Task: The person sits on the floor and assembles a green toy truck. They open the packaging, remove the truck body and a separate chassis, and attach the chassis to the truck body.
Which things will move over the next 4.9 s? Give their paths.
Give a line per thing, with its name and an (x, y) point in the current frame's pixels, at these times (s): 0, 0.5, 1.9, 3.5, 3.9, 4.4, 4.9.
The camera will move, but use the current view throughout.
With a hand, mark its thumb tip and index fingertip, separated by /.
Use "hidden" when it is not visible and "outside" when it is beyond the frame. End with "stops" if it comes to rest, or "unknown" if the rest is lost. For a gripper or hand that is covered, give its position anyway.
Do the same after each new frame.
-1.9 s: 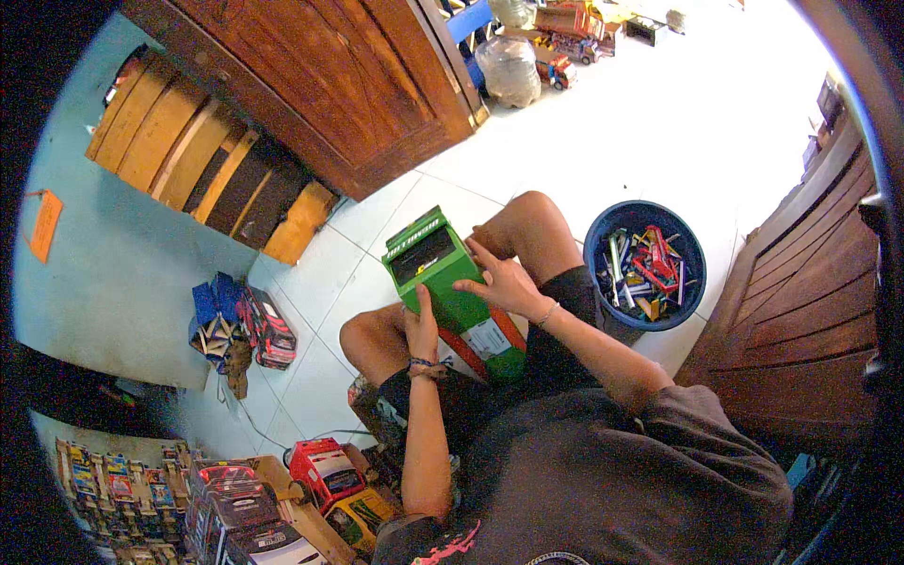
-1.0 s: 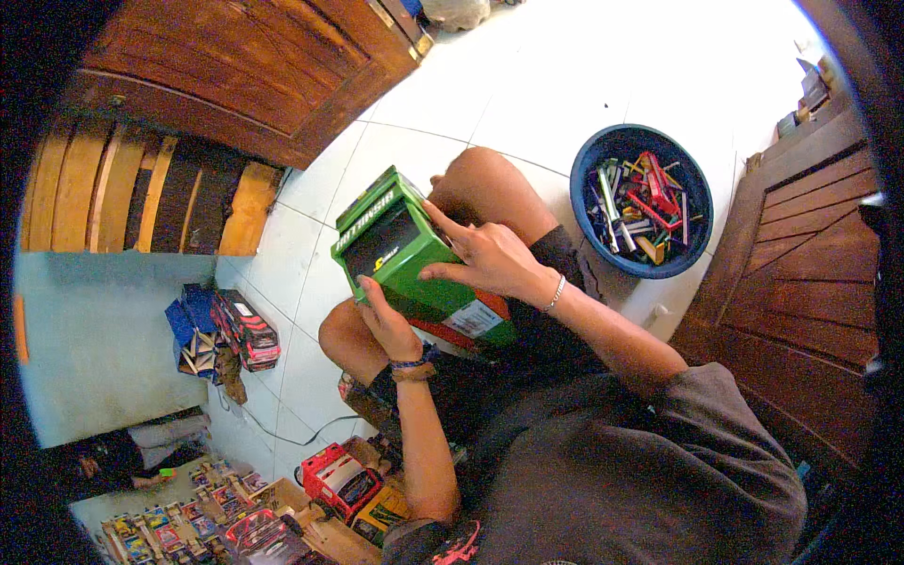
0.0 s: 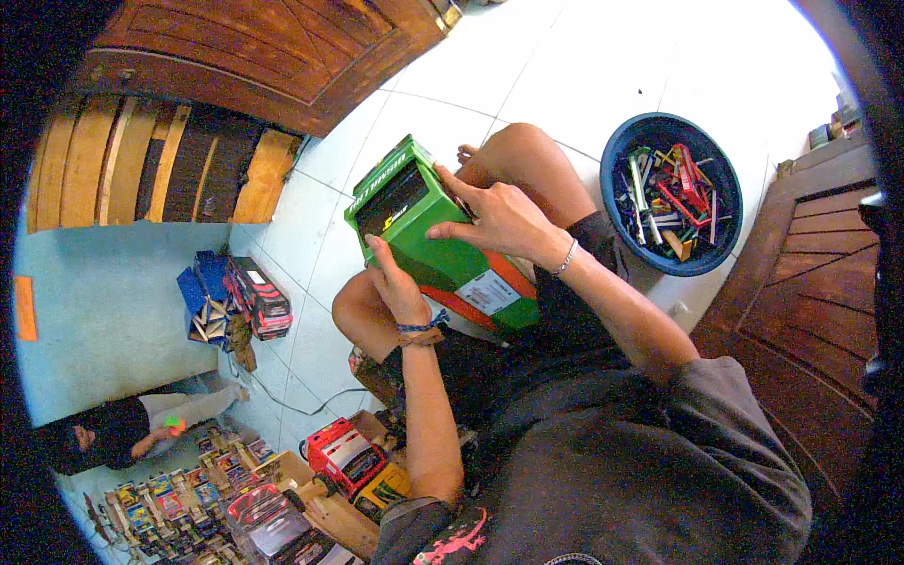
left hand: (368, 241)/(384, 226) (368, 239)/(384, 225) (374, 238)/(364, 220) stops
right hand: (434, 236)/(444, 164) (433, 234)/(445, 167) (453, 179)/(447, 174) stops

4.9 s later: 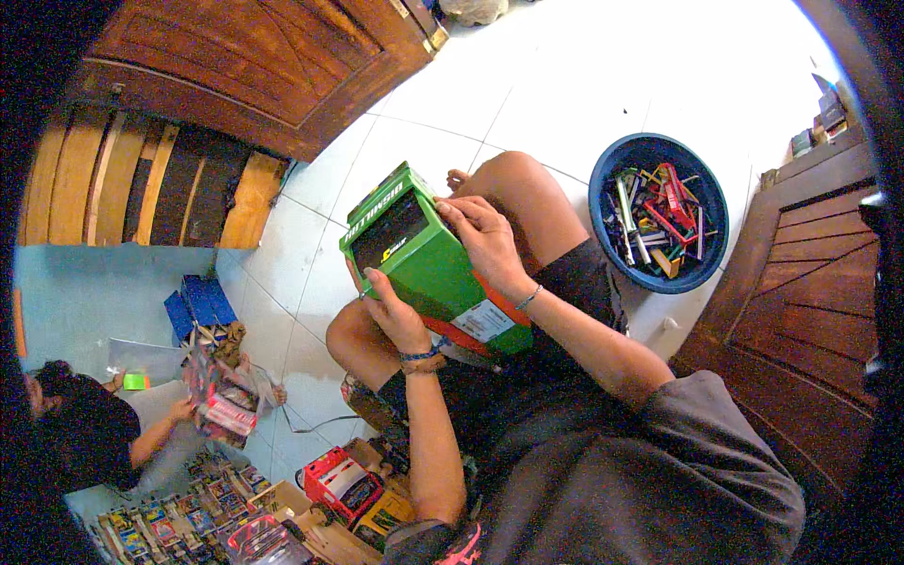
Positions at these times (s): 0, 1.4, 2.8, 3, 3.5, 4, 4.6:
right hand: (445, 210)/(441, 207) (433, 204)/(430, 200) (437, 200)/(432, 192) stops

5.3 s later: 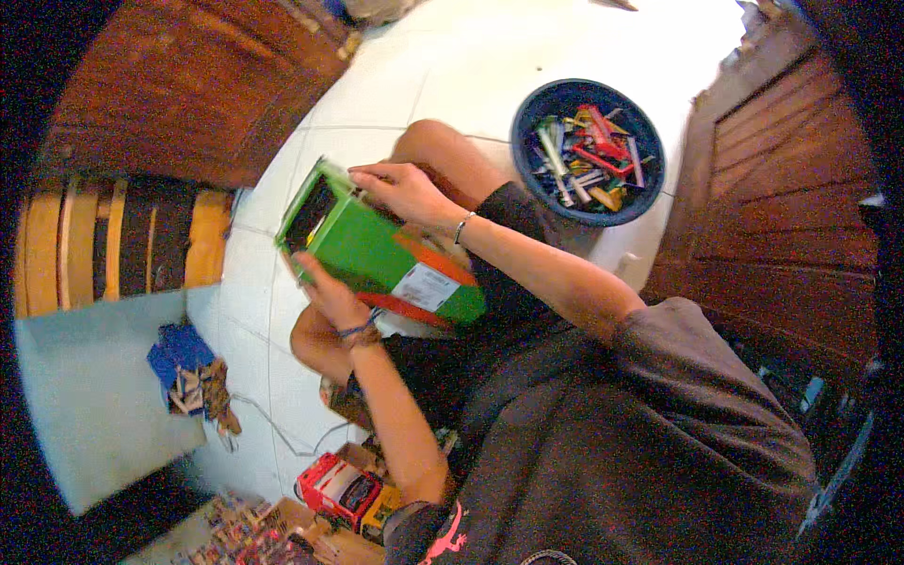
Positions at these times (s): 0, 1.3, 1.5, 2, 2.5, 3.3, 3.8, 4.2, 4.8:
green toy bus: (373, 254) (354, 345) (381, 325) (380, 304) (378, 298) (377, 320) (369, 306) (377, 306) (422, 308)
metal staple gun with yellow trim: hidden (551, 225) (551, 225) (544, 159) (527, 63) (461, 237) (430, 225) (403, 230) (502, 237)
left hand: (299, 256)/(295, 248) (258, 369)/(274, 344) (294, 369)/(308, 345) (323, 352)/(319, 328) (336, 351)/(310, 321) (382, 367)/(317, 335) (389, 341)/(320, 324) (357, 357)/(344, 346) (371, 365)/(364, 351)
right hand: (361, 179)/(358, 177) (521, 292)/(522, 282) (533, 296)/(531, 286) (570, 247)/(565, 242) (581, 95)/(568, 97) (502, 213)/(516, 245) (473, 291)/(460, 247) (438, 305)/(425, 244) (519, 319)/(506, 286)

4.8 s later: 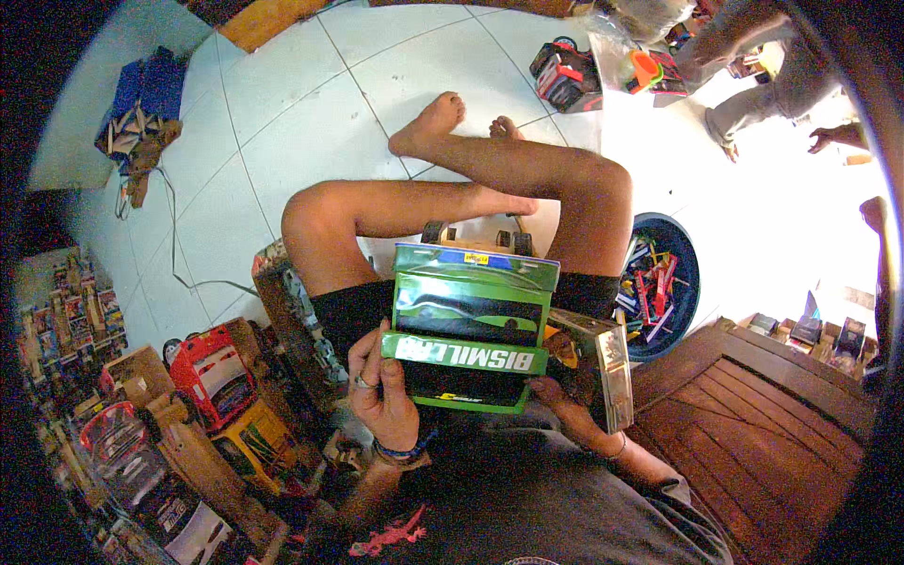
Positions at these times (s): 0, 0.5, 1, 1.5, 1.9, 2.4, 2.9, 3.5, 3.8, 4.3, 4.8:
green toy bus: (469, 328) (475, 334) (480, 326) (474, 331) (485, 332) (483, 333) (481, 334) (489, 330) (489, 316) (518, 272) (519, 261)
metal staple gun with yellow trim: (596, 364) (601, 378) (607, 367) (594, 375) (606, 374) (611, 379) (607, 381) (617, 380) (614, 364) (641, 312) (642, 303)
left hand: (391, 358)/(386, 327) (395, 363)/(389, 331) (394, 356)/(392, 327) (392, 361)/(389, 330) (399, 363)/(399, 332) (391, 361)/(396, 331) (392, 364)/(397, 331) (390, 363)/(399, 334) (397, 345)/(400, 314) (433, 286)/(437, 258) (430, 270)/(439, 245)
right hand: (526, 396)/(536, 360) (543, 406)/(535, 384) (548, 387)/(537, 374) (524, 392)/(539, 350) (549, 390)/(542, 375) (550, 406)/(545, 392) (551, 402)/(542, 390) (549, 408)/(549, 387) (540, 395)/(546, 366) (578, 313)/(594, 292) (574, 305)/(597, 275)

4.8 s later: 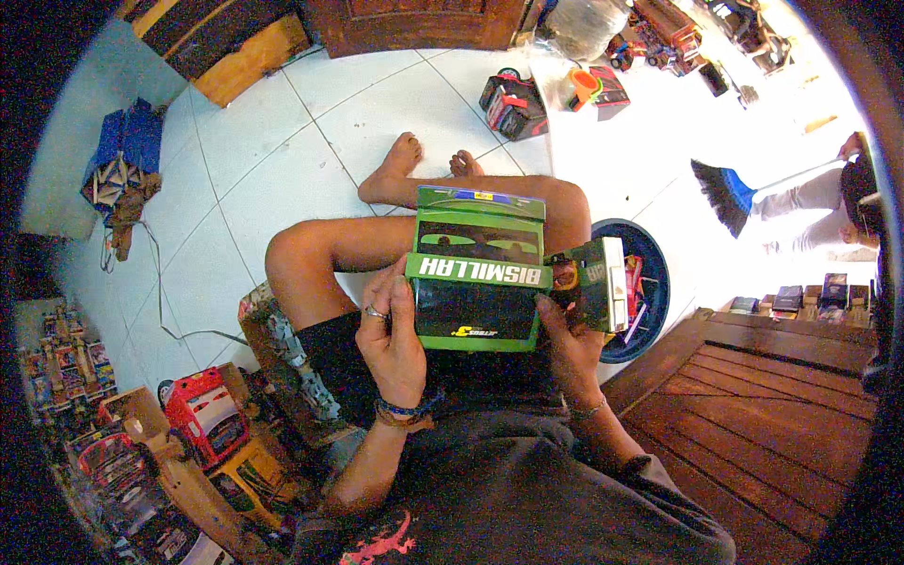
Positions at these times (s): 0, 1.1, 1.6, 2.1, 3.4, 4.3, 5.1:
green toy bus: (479, 271) (474, 266) (455, 264) (435, 224) (421, 230) (423, 326) (466, 356)
metal staple gun with yellow trim: (593, 284) (589, 274) (558, 295) (503, 156) (475, 123) (538, 357) (595, 373)
left hand: (399, 286)/(405, 266) (396, 283)/(402, 261) (433, 346)/(377, 281) (387, 196)/(375, 187) (375, 158)/(372, 151) (413, 387)/(346, 348) (456, 413)/(384, 351)
right hand: (538, 305)/(556, 276) (536, 287)/(551, 264) (519, 308)/(538, 280) (484, 169)/(499, 166) (454, 135)/(471, 142) (491, 376)/(521, 334) (545, 390)/(528, 384)

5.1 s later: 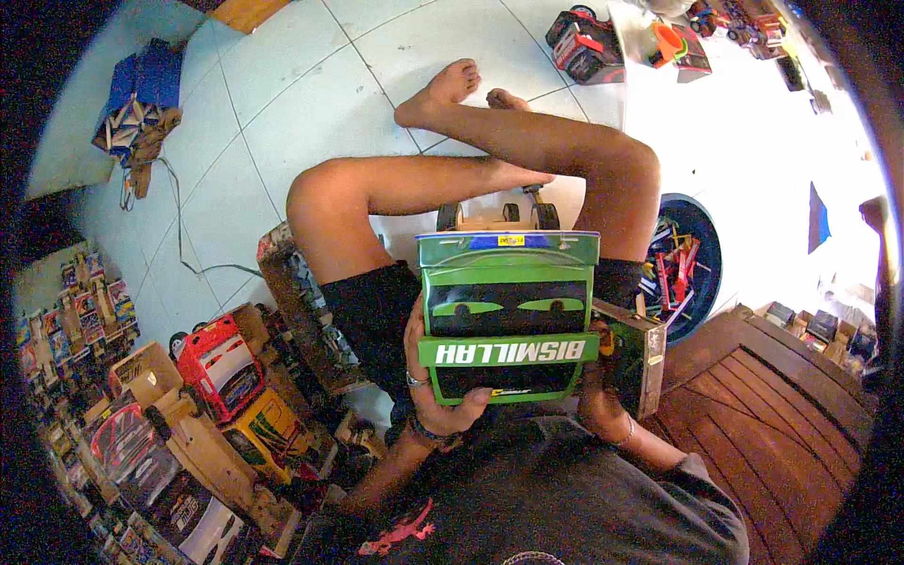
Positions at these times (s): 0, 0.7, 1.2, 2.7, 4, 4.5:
green toy bus: (506, 319) (495, 303) (510, 301) (502, 305) (447, 282) (418, 260)
metal staple gun with yellow trim: (634, 356) (634, 351) (649, 350) (640, 355) (572, 336) (564, 267)
left hand: (489, 394)/(417, 315) (422, 367)/(406, 320) (435, 345)/(417, 307) (427, 356)/(419, 316) (346, 335)/(334, 292) (306, 313)/(286, 282)
right hand: (580, 363)/(563, 352) (572, 378)/(573, 346) (583, 370)/(588, 345) (573, 374)/(570, 351) (513, 352)/(548, 312) (539, 313)/(540, 267)

